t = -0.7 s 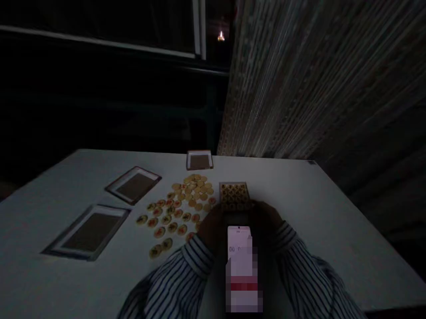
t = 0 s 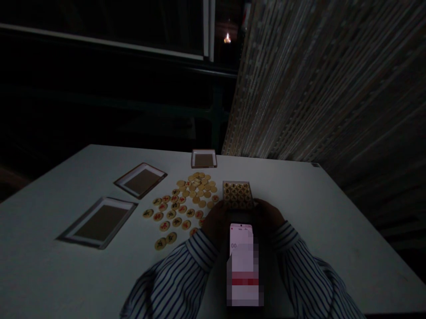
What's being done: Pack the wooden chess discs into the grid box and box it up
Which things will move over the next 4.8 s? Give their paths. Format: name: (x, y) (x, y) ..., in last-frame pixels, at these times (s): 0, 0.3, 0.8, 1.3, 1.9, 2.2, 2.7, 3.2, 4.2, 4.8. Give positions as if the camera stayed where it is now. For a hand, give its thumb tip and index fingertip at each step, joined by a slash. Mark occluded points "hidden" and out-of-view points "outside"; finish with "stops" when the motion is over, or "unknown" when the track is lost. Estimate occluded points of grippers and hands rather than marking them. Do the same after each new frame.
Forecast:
round wooden chess disc with red character: (194, 232) (194, 232) (194, 232) (194, 232) (194, 232) (194, 232) (191, 231) (190, 224) (215, 202) (231, 198)
left hand: (229, 214)/(233, 203) (213, 212)/(216, 202) (190, 235)/(190, 225) (194, 240)/(193, 228) (195, 237)/(194, 229) (194, 237)/(193, 228) (192, 235)/(191, 226) (191, 228)/(190, 218) (217, 207)/(215, 197) (233, 200)/(233, 193)
right hand: (253, 211)/(251, 201) (257, 207)/(256, 200) (238, 215)/(235, 213) (213, 234)/(209, 228) (213, 236)/(210, 231) (213, 236)/(210, 230) (215, 235)/(212, 230) (217, 231)/(214, 227) (243, 207)/(240, 210) (249, 201)/(247, 200)

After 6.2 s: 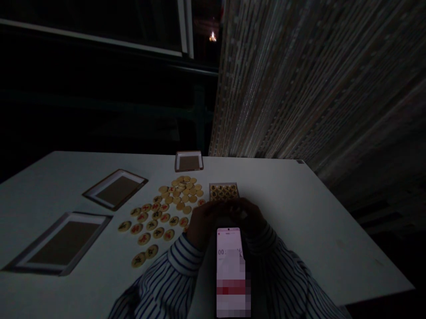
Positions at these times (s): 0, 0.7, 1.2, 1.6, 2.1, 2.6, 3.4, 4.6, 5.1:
left hand: (223, 206)/(227, 202) (212, 205)/(215, 201) (211, 208)/(215, 203) (213, 207)/(216, 204) (214, 207)/(216, 206) (215, 207)/(216, 206) (214, 208)/(216, 206) (213, 209)/(215, 207) (208, 207)/(211, 203)
right hand: (229, 211)/(226, 205) (241, 206)/(238, 201) (240, 209)/(238, 203) (239, 209)/(238, 203) (238, 209)/(238, 204) (238, 208)/(237, 202) (238, 209)/(237, 204) (239, 211)/(238, 202) (241, 207)/(239, 200)

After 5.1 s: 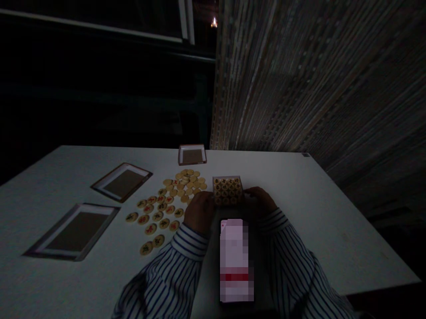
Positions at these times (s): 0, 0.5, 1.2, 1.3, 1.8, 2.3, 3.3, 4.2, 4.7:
round wooden chess disc with red character: hidden hidden hidden hidden hidden (193, 223) (193, 222) (193, 216) (194, 210)
left hand: (211, 199)/(214, 196) (191, 195)/(191, 190) (191, 220)/(192, 212) (191, 222)/(194, 213) (192, 225)/(195, 216) (193, 225)/(195, 216) (194, 224)/(195, 216) (194, 219)/(195, 210) (197, 212)/(196, 205)
right hand: (244, 200)/(242, 193) (244, 198)/(243, 192) (231, 200)/(229, 198) (227, 202)/(224, 200) (215, 218)/(209, 212) (216, 219)/(210, 212) (217, 219)/(211, 212) (220, 216)/(214, 210) (227, 206)/(223, 204)

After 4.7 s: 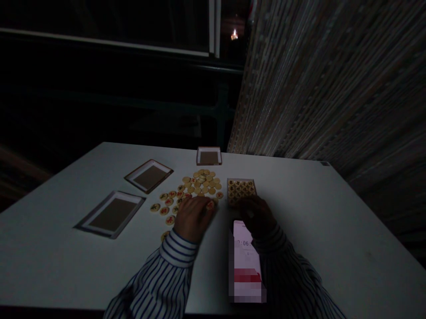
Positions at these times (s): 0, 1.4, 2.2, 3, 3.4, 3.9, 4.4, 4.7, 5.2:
round wooden chess disc with red character: (210, 206) (231, 193) hidden hidden hidden hidden hidden hidden hidden
left hand: (213, 208)/(213, 202) (233, 193)/(232, 188) (236, 203)/(237, 197) (234, 195)/(236, 193) (233, 195)/(234, 191) (228, 195)/(230, 193) (229, 199)/(231, 194) stops
right hand: (241, 206)/(238, 204) (253, 197)/(250, 196) (240, 197)/(239, 196) (243, 195)/(240, 193) (239, 198)/(237, 192) (248, 195)/(246, 191) (253, 199)/(250, 193) (251, 203)/(250, 195) (249, 205)/(249, 196)

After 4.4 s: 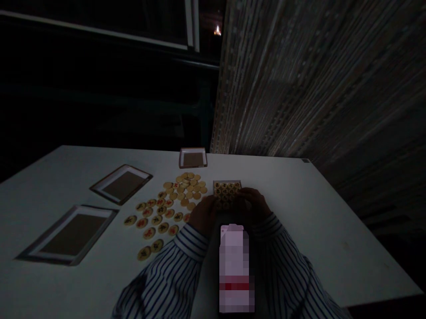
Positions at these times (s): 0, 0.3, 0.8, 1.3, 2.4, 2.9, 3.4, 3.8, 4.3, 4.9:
left hand: (216, 204)/(218, 198) (216, 206)/(219, 199) (216, 206)/(218, 199) (217, 207)/(219, 200) (216, 207)/(221, 199) (211, 202)/(212, 196) (206, 200)/(204, 195) (206, 201)/(203, 196) (207, 199)/(205, 194) (209, 197)/(207, 191)
right hand: (240, 202)/(237, 196) (239, 205)/(237, 197) (237, 207)/(236, 199) (236, 206)/(235, 198) (236, 206)/(236, 198) (238, 203)/(238, 196) (233, 204)/(232, 200) stops

